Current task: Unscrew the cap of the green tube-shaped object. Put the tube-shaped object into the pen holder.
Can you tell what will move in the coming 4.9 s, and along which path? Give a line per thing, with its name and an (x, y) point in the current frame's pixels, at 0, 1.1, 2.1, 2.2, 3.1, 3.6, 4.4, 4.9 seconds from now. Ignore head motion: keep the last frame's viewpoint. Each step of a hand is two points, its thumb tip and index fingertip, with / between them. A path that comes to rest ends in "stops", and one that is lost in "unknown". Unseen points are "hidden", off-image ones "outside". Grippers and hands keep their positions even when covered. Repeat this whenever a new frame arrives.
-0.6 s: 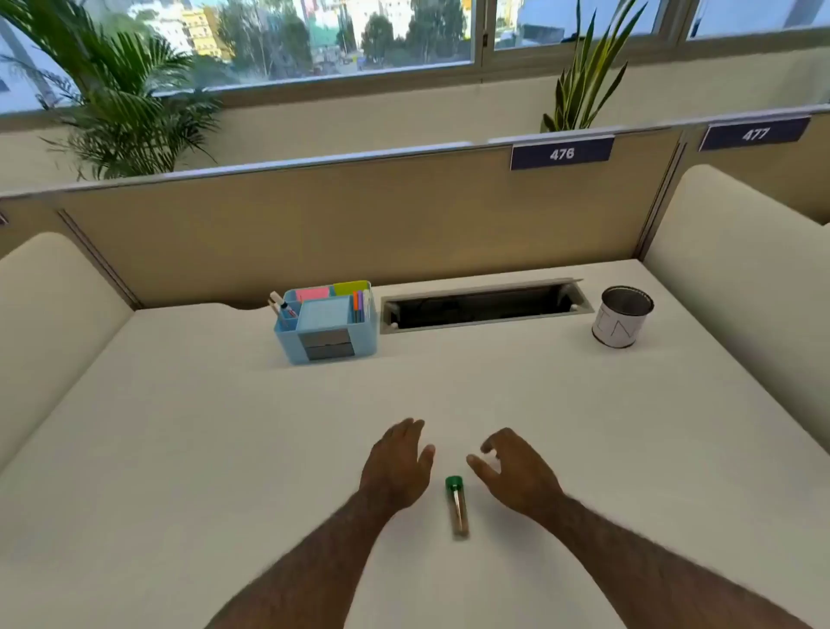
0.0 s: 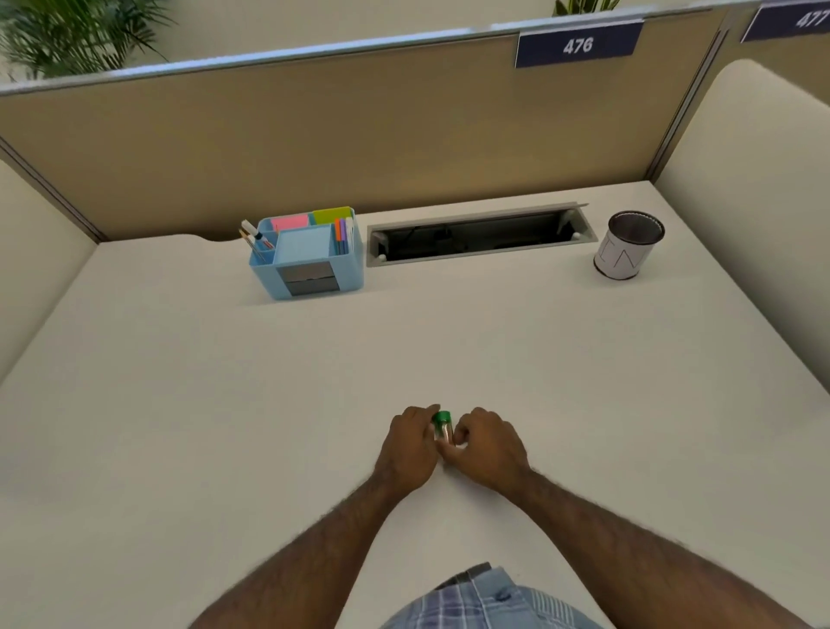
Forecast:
clear plastic tube: (446, 434) (437, 387) (617, 225) (637, 213) (648, 223) (656, 209) (510, 296) (444, 367)
green screw cap: (442, 418) (438, 369) (420, 349) stops
left hand: (426, 427)/(433, 407) (432, 364)/(430, 364) (417, 338)/(419, 339) (417, 338)/(418, 338) (416, 339)/(417, 338) (415, 337)/(419, 336) (417, 340)/(417, 338) (413, 345)/(415, 342)
right hand: (439, 440)/(462, 449) (439, 389)/(431, 394) (612, 234)/(627, 220) (628, 222)/(647, 211) (660, 229)/(660, 214) (658, 212)/(686, 186) (509, 302)/(499, 302) (448, 373)/(439, 373)

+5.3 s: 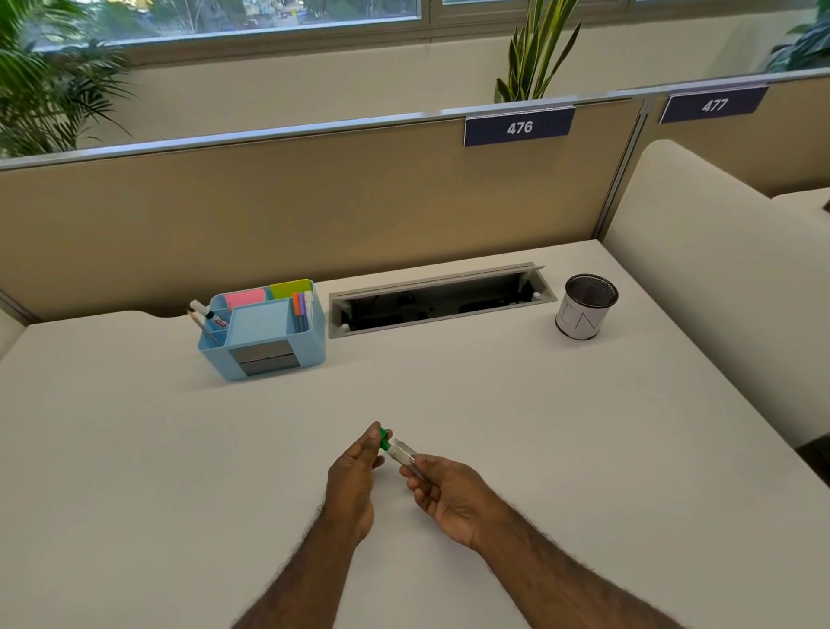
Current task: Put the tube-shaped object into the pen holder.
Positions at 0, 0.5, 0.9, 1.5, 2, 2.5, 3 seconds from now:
clear plastic tube: (409, 462) (406, 456) (397, 444) (308, 329) (258, 303) (255, 317) (251, 320)
green screw cap: (384, 440) (392, 444) (379, 435) (322, 322) (277, 303) (275, 311) (272, 311)
left hand: (378, 431)/(383, 427) (388, 434)/(393, 430) (374, 428)/(380, 425) (287, 357)/(265, 331) (286, 366)/(267, 335) (287, 367)/(266, 335) (316, 329)/(298, 319)
right hand: (415, 464)/(406, 462) (404, 457)/(405, 450) (392, 446)/(392, 440) (310, 343)/(321, 322) (265, 311)/(274, 300) (266, 322)/(280, 293) (335, 299)/(350, 273)

